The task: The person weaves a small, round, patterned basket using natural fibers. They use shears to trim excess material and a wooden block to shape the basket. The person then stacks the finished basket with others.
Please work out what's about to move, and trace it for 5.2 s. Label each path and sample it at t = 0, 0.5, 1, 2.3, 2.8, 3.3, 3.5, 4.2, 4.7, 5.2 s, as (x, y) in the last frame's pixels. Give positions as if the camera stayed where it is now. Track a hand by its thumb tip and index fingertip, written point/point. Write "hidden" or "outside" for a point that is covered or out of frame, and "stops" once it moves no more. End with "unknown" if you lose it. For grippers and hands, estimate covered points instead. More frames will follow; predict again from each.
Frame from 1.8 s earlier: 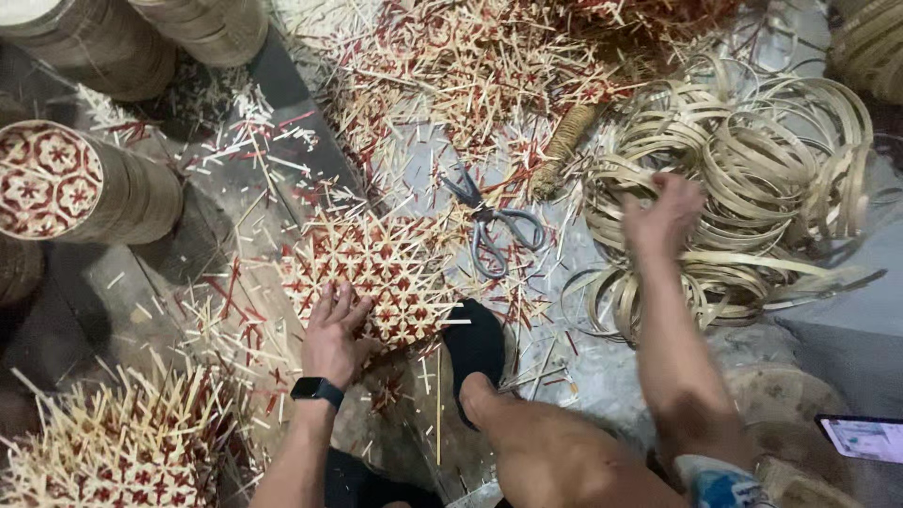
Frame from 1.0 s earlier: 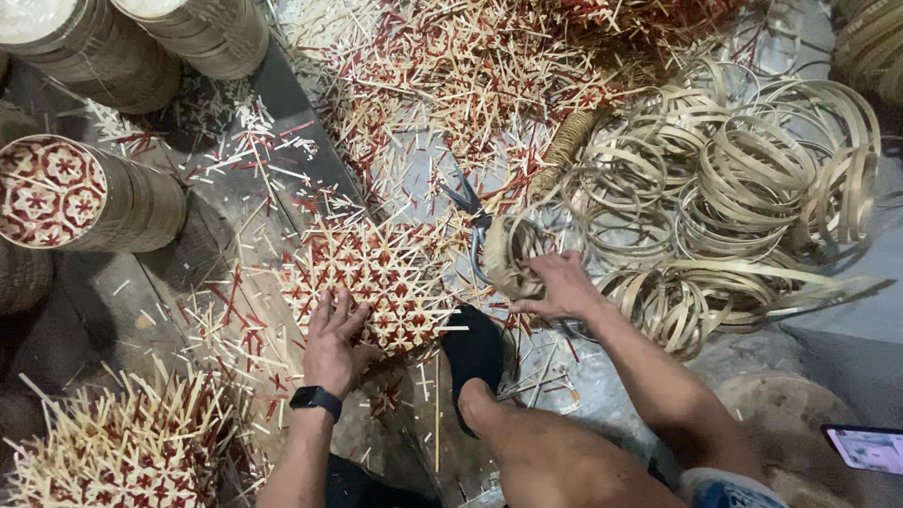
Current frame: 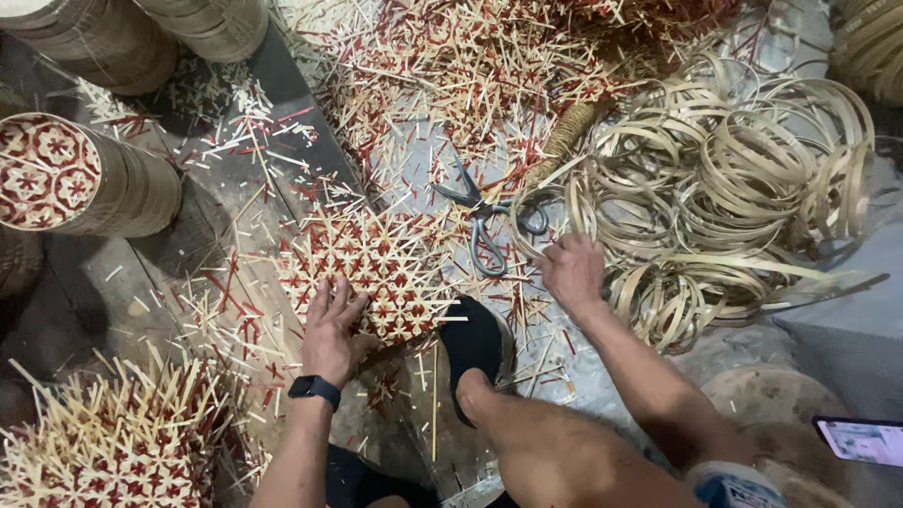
bamboo rim hoop: (550, 219) (526, 207) (504, 226) (381, 416) (360, 362) (338, 309) (343, 314) (347, 291) (361, 282) (358, 279)
left hand: (375, 341)/(365, 293) (381, 335)/(361, 288) (494, 249)/(494, 234) (253, 300)/(327, 318) (236, 327)/(298, 319) (242, 281)/(274, 280) (276, 269)/(290, 285) (278, 279)/(280, 283) (320, 293)/(310, 286) (321, 292)/(309, 283)
right hand: (540, 258)/(547, 255) (521, 250)/(526, 247) (543, 268)/(541, 271) (332, 367)/(324, 339) (290, 356)/(306, 345) (377, 237)/(364, 260) (358, 242)/(377, 272) (380, 257)/(383, 247) (392, 258)/(397, 248) (387, 250)/(392, 243)

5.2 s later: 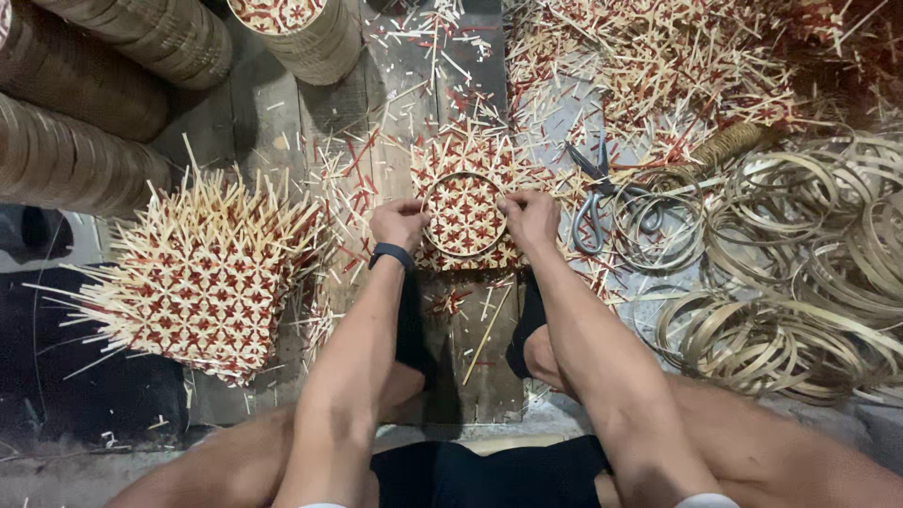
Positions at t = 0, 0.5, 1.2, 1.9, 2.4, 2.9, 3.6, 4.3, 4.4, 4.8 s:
red-patterned woven basket piece: (466, 205) (466, 205) (486, 195) (479, 217) (471, 223) (459, 217) (485, 191) (472, 218) (469, 220) (468, 200)
metal shears: (604, 195) (604, 195) (604, 195) (604, 195) (604, 195) (604, 195) (604, 195) (602, 200) (602, 200) (598, 218)
round wooden shaping block: hidden hidden hidden hidden hidden hidden (496, 209) (475, 231) (474, 229) (471, 205)
loose bamboo hoop: (659, 226) (659, 226) (659, 226) (659, 226) (659, 226) (659, 226) (659, 226) (702, 168) (605, 129) (605, 129)
left hand: (428, 211)/(421, 199) (437, 207)/(429, 204) (466, 182)/(465, 167) (478, 170)/(473, 179) (456, 163)/(435, 155) (434, 182)/(433, 186) (480, 239)/(482, 235) (493, 258)/(462, 211) (496, 255)/(463, 209) (492, 234)/(473, 192)
right hand: (502, 199)/(509, 195) (504, 202)/(511, 199) (474, 243)/(475, 271) (498, 195)/(505, 207) (459, 154)/(461, 168) (434, 171)/(459, 166) (581, 265)/(584, 260) (593, 232)/(626, 198) (591, 242)/(640, 214) (603, 237)/(598, 235)

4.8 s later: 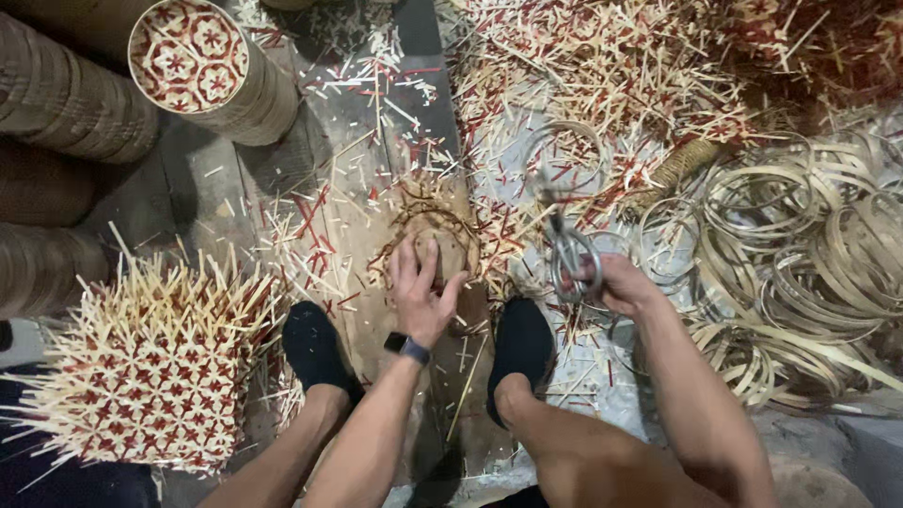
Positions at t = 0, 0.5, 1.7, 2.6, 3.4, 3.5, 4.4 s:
red-patterned woven basket piece: (430, 243) (432, 242) (441, 237) (440, 258) (437, 266) stops
metal shears: (564, 247) (600, 293) (512, 250) (498, 246) (508, 249) stops
round wooden shaping block: (433, 251) (437, 253) (447, 247) (450, 261) (443, 265) stops
right hand: (571, 266)/(567, 261) (571, 321)/(567, 313) (522, 263)/(555, 250) (524, 265)/(534, 250) (529, 268)/(551, 254) (517, 266)/(546, 249) (519, 262)/(545, 241)

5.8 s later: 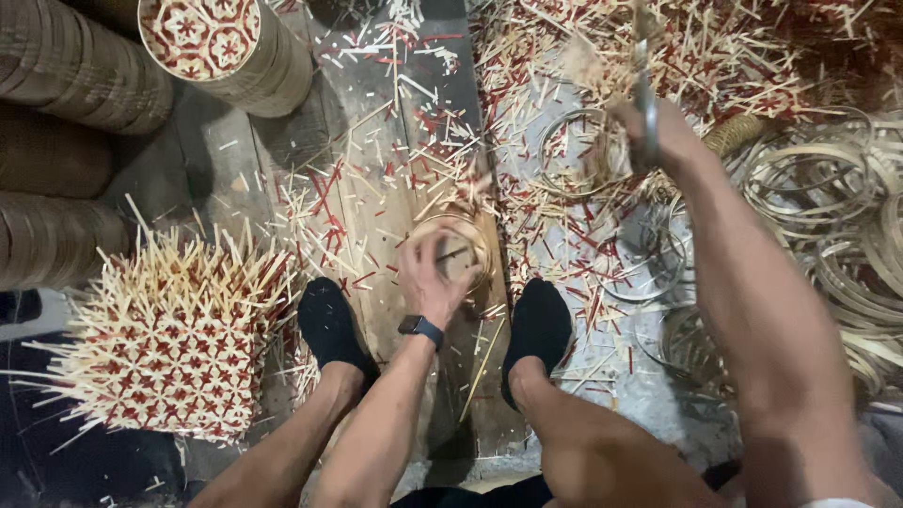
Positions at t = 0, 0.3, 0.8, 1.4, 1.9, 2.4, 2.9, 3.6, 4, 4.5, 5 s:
red-patterned woven basket piece: (450, 251) (456, 255) (467, 262) (469, 262) (469, 263) (462, 253) (458, 249) (454, 257) (431, 265) (385, 241) (441, 247)
metal shears: (643, 92) (578, 242) (541, 218) stops
round wooden shaping block: (451, 254) (457, 255) (467, 263) (469, 263) (468, 262) (459, 254) (453, 261) (447, 270) (472, 270) (443, 248) (420, 262)
left hand: (475, 269)/(442, 236) (437, 235)/(410, 222) (454, 226)/(448, 218) (435, 234)/(425, 226) (437, 263)/(430, 260) (457, 284)/(459, 279) (429, 244)/(435, 235) (423, 232)/(432, 243) (386, 232)/(391, 235) (330, 242)/(345, 230) (391, 248)/(395, 236)
right hand: (607, 115)/(625, 149) (571, 246)/(586, 241) (533, 257)/(524, 242) (495, 253)/(510, 246) (503, 255)/(505, 263) (492, 267)/(500, 267) (448, 288)/(489, 222) (442, 300)/(473, 238) (472, 290)/(487, 240) (514, 244)/(503, 238) (486, 258)/(490, 241)

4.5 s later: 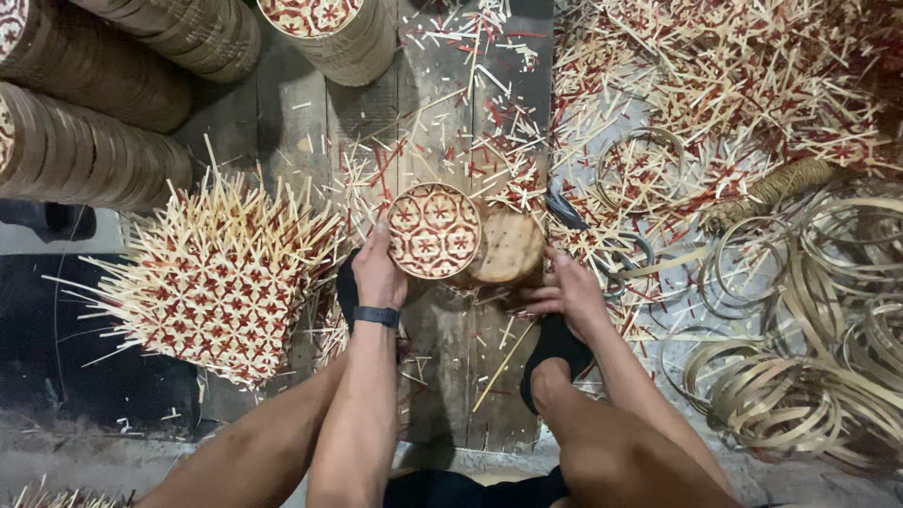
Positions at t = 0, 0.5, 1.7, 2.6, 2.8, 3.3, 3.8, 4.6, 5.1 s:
red-patterned woven basket piece: (433, 231) (486, 247) (368, 36) outside stops
round wooden shaping block: (505, 247) (482, 254) stops
square red-patterned woven mat: hidden hidden hidden hidden hidden (210, 266) (227, 263) (268, 200) (264, 203)
stack of woven mats: (226, 291) (226, 291) (226, 291) (226, 291) (226, 291) (207, 279) (221, 271) (237, 213) (242, 217)
left hand: (381, 223)/(395, 214) (436, 240)/(440, 229) (361, 109)/(370, 103) (327, 66)/(307, 19) (340, 251)/(265, 171) (296, 287)/(227, 241) (205, 266)/(144, 296) (278, 249)/(241, 273) (287, 223)/(252, 281)
right hand: (559, 257)/(545, 249) (527, 266)/(533, 249) (546, 295)/(548, 289) (543, 296)/(545, 290) (544, 289)/(546, 283) (543, 275)/(547, 269) (545, 272)/(546, 267) (541, 268)/(545, 264) (540, 267)/(543, 264)

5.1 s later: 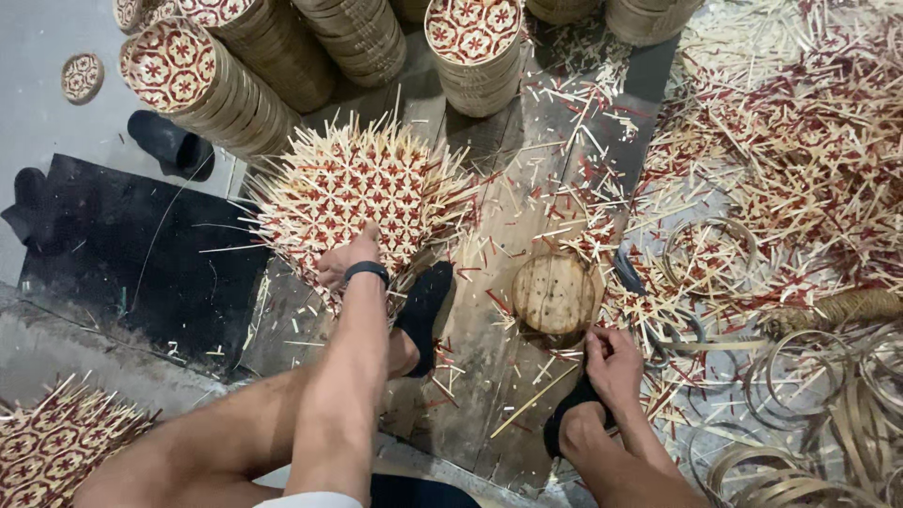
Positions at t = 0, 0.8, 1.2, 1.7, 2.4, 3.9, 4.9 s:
square red-patterned woven mat: (356, 205) (347, 219) (302, 195) (327, 196) (551, 301) (586, 316) (586, 316)
stack of woven mats: (358, 212) (366, 239) stops
curved bamboo rim strip: hidden hidden hidden hidden hidden (676, 339) (591, 278)
left hand: (372, 227)/(325, 268) (297, 260)/(295, 265) (256, 242)/(251, 247) (286, 217)/(272, 203) (515, 303)/(509, 287) (646, 332)/(662, 326) (532, 210)/(557, 231)
right hand: (590, 335)/(594, 333) (590, 332)/(594, 330) (591, 335)/(594, 332) (598, 336)/(598, 333) (590, 331)/(596, 324) (699, 417)/(738, 356) (676, 273)/(653, 261)

